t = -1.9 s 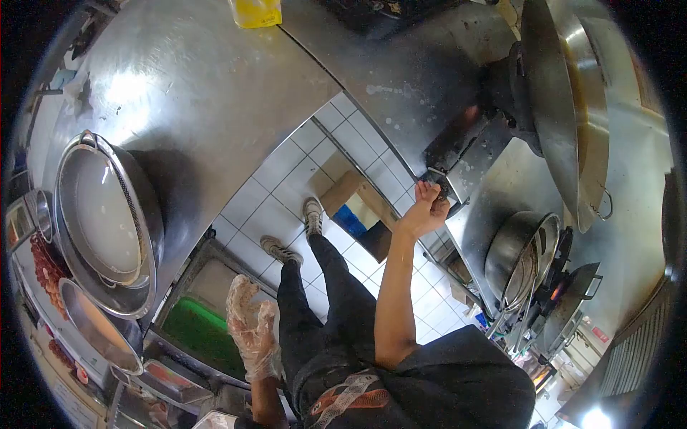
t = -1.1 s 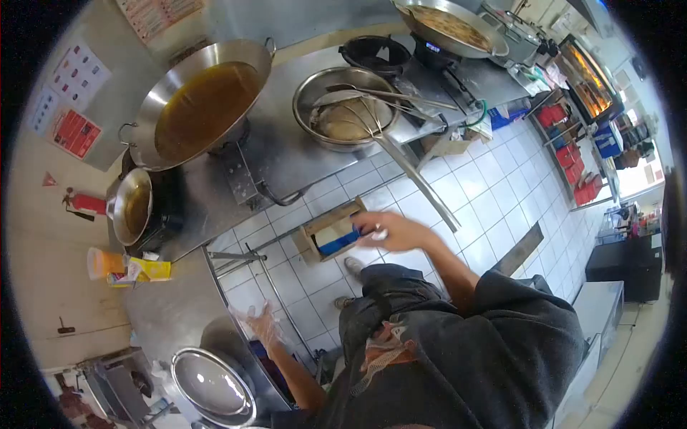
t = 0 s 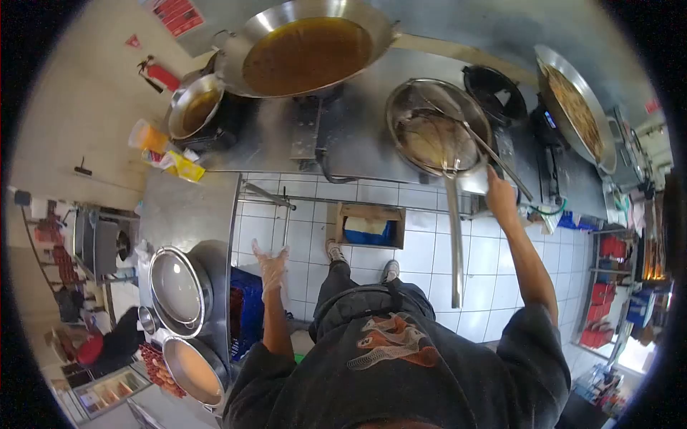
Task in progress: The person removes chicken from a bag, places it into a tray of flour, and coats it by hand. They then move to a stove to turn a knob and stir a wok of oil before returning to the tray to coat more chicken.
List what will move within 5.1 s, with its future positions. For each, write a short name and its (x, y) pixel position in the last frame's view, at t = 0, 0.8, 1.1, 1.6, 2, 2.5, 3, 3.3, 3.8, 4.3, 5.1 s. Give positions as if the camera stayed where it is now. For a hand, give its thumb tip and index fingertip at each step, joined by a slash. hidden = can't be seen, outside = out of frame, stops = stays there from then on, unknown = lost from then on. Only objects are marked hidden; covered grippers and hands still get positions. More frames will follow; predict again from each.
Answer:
small fine-mesh skimmer: (438, 116) (339, 44) (292, 70) (283, 26) (290, 1) (441, 40) (455, 134) (460, 144) stops
left hand: (288, 251)/(253, 240) (259, 229)/(241, 228) (247, 227)/(231, 227) (242, 227)/(224, 227) (251, 229)/(228, 225) (295, 245)/(267, 239) (353, 270)/(319, 259) (361, 273)/(325, 263) (334, 259)/(317, 250) (352, 305)/(371, 289) (405, 317)/(372, 321)
right hand: (491, 183)/(489, 165) (368, 60)/(368, 63) (288, 71)/(291, 80) (288, 40)/(290, 41) (308, 11)/(311, 15) (532, 99)/(527, 95) (504, 166)/(504, 157) (473, 182)/(482, 157) (559, 206)/(565, 194) (616, 189)/(619, 188) (606, 171)/(611, 168)

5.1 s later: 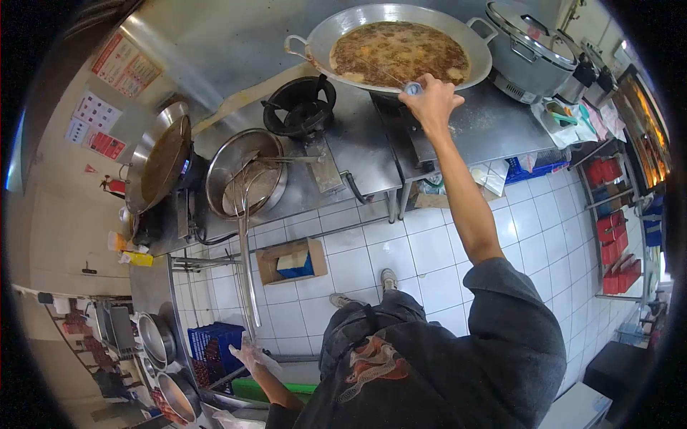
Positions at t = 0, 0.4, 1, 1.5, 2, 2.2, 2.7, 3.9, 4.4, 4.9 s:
dial probe thermometer: (412, 90) (421, 104) (464, 139) (167, 160) (157, 194) stops
left hand: (241, 336)/(234, 341) (228, 343)/(240, 335) (230, 331)/(220, 338) (208, 331)/(204, 337) (206, 330)/(205, 337) (206, 331)/(205, 337) (210, 327)/(207, 332) (246, 335)/(245, 331) (276, 339)/(266, 338) (287, 346)/(284, 342)
right hand: (406, 96)/(422, 83) (412, 111)/(424, 93) (472, 141)/(468, 134) (155, 167)/(163, 154) (147, 199)/(153, 188) (148, 200)/(153, 189) (140, 233)/(142, 216) (389, 195)/(388, 195) (427, 172)/(430, 172) (429, 169)/(430, 170)

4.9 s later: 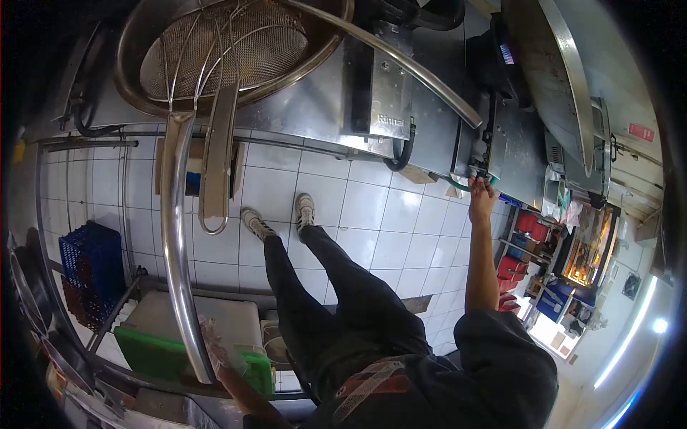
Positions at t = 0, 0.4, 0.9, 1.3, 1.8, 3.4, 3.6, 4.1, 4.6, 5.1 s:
long metal spatula: (376, 45) (376, 45) (376, 45) (376, 45) (376, 45) (376, 45) (376, 45) (376, 45) (352, 13) (600, 131)
left hand: (204, 330)/(196, 319) (207, 328)/(210, 317) (217, 327)/(213, 316) (216, 325)/(213, 315) (213, 327)/(207, 316) (200, 332)/(188, 326) (191, 331)/(167, 328) (188, 334)/(172, 332) (160, 339)/(154, 332) (139, 320)/(140, 310)
right hand: (480, 178)/(478, 178) (480, 178)/(479, 177) (478, 178)/(483, 178) (480, 178)/(478, 178) (484, 179)/(480, 177) (514, 171)/(524, 163) (567, 110)/(565, 104) (529, 195)/(522, 193) (416, 92)/(427, 79) (597, 241)/(587, 196)

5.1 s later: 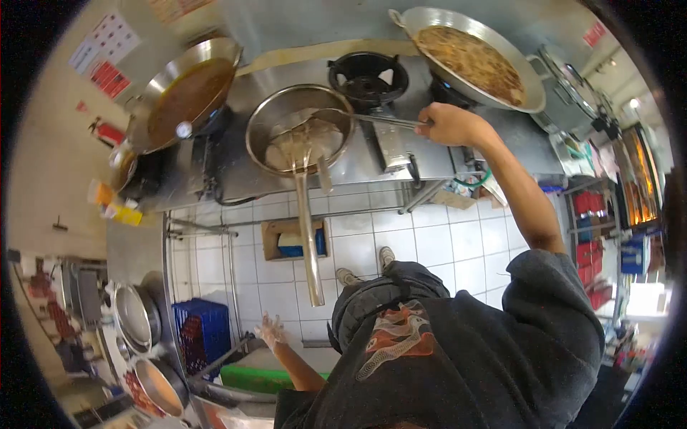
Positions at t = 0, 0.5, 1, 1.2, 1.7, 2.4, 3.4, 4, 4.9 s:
long metal spatula: (374, 119) (510, 47) (563, 103) (554, 102) (510, 80) (494, 55) (561, 100) (542, 93) (489, 54)
left hand: (261, 318)/(261, 317) (278, 320)/(277, 319) (330, 317)/(320, 310) (323, 310)/(315, 303) (323, 309)/(314, 305) (334, 320)/(323, 315) (325, 310)/(315, 301) (342, 333)/(334, 327) (341, 338)/(328, 332)
right hand: (421, 130)/(427, 123) (564, 100)/(561, 90) (595, 127)/(592, 122) (582, 124)/(580, 120) (525, 95)/(523, 91) (506, 70)/(506, 70) (580, 122)/(579, 116) (560, 114)/(560, 110) (506, 71)/(508, 70)

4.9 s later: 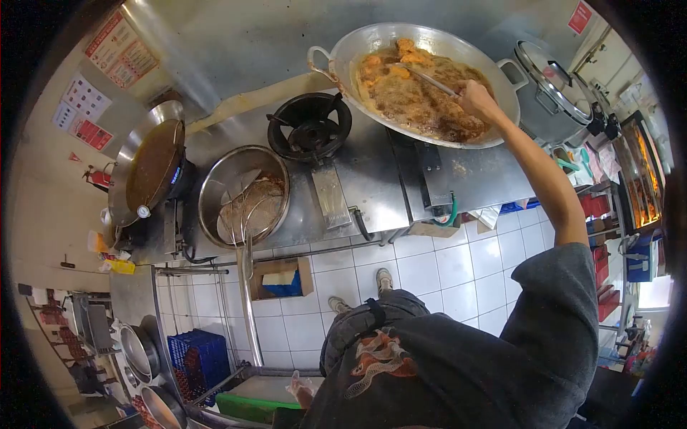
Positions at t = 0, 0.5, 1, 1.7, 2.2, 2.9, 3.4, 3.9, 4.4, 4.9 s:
long metal spatula: (429, 79) (440, 89) (506, 134) (438, 120) (447, 83) (494, 87) (450, 130) (451, 133) (284, 185) (280, 203)
left hand: (306, 379)/(295, 373) (302, 370)/(293, 365) (293, 352)/(284, 344) (281, 361)/(272, 352) (295, 367)/(287, 359) (296, 369)/(288, 362) (270, 367)/(263, 359) (247, 361)/(244, 357) (236, 366)/(237, 361) (175, 372)/(183, 361)
right hand: (456, 96)/(460, 94) (480, 99)/(479, 95) (570, 163)/(571, 162) (457, 133)/(460, 133) (461, 94)/(466, 92) (531, 113)/(531, 115) (475, 187)/(478, 192) (468, 179)/(491, 165) (304, 267)/(313, 243) (277, 246)/(289, 235)

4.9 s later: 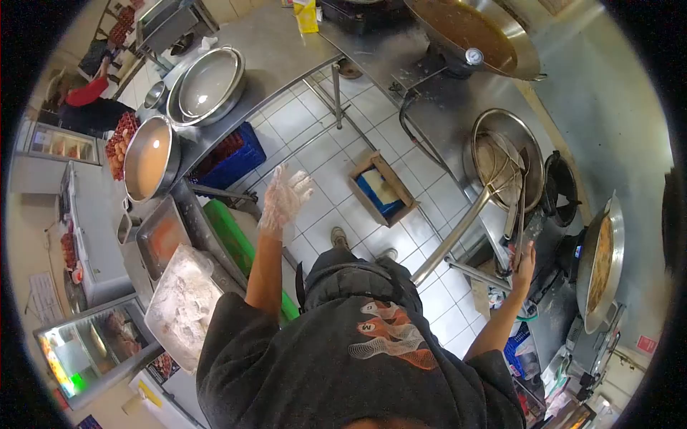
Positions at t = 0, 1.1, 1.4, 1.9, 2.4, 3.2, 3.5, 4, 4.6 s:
small fine-mesh skimmer: (508, 177) (508, 177) (511, 154) (554, 48) (486, 40) (485, 11) (504, 19) (532, 47) (503, 170)
left hand: (276, 169)/(291, 167) (296, 165)/(305, 171) (285, 143)/(293, 150) (260, 143)/(266, 150) (246, 141)/(252, 151) (241, 142)/(245, 150) (243, 147)/(247, 156) (256, 148)/(263, 156) (256, 170)/(267, 170)
right hand: (528, 242)/(527, 241) (510, 217)/(527, 201) (518, 220)/(526, 208) (563, 100)/(565, 95) (495, 52)/(492, 56) (492, 25)/(491, 26) (518, 39)/(515, 42) (548, 98)/(550, 111) (505, 212)/(524, 195)

